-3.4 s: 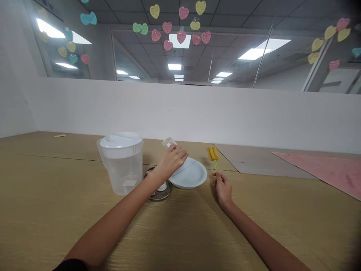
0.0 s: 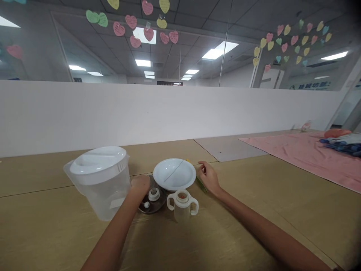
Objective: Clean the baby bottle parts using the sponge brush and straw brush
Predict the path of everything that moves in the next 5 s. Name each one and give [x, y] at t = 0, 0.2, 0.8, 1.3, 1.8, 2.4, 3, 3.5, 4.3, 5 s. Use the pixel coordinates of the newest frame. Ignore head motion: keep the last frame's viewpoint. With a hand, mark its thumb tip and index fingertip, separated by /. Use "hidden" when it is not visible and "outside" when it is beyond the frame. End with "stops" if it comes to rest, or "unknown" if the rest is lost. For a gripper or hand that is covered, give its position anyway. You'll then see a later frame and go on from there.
thin wire straw brush: [175, 169] [173, 169] [177, 143] [174, 152] [171, 157] [173, 165] [174, 168] hidden hidden hidden
clear bottle nipple with weighted straw: hidden [145, 196] [167, 163] [169, 172] [171, 176] [172, 176] [172, 177] [171, 177] [170, 179] [170, 180]
right hand: [200, 169]/[196, 164] [182, 164]/[179, 163] [180, 153]/[178, 150] [172, 163]/[169, 165] [171, 165]/[169, 167] [174, 171]/[170, 173] [169, 168]/[174, 178] [170, 171]/[178, 180] [171, 179]/[178, 183] [171, 179]/[177, 188]

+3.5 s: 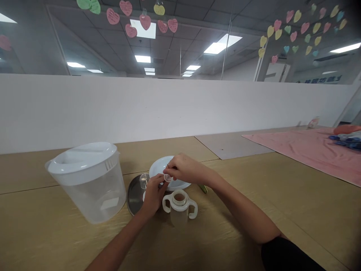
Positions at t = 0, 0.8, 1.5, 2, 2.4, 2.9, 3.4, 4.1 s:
thin wire straw brush: hidden hidden hidden hidden hidden [175, 161] [181, 156] hidden
right hand: [167, 171]/[176, 180] [168, 179]/[176, 184] [167, 179]/[174, 189] [167, 176]/[175, 183] [164, 168]/[169, 177] [182, 143]/[180, 152] [185, 148]/[184, 153] [172, 182]/[167, 180]

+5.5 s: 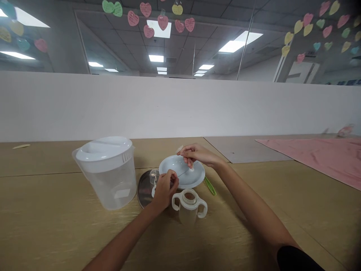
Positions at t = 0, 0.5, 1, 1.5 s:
clear bottle nipple with weighted straw: [180, 151] [175, 171] [182, 182] [187, 180]
right hand: [180, 155]/[179, 159] [182, 177]/[176, 181] [189, 190]/[181, 191] [193, 198]/[186, 190]

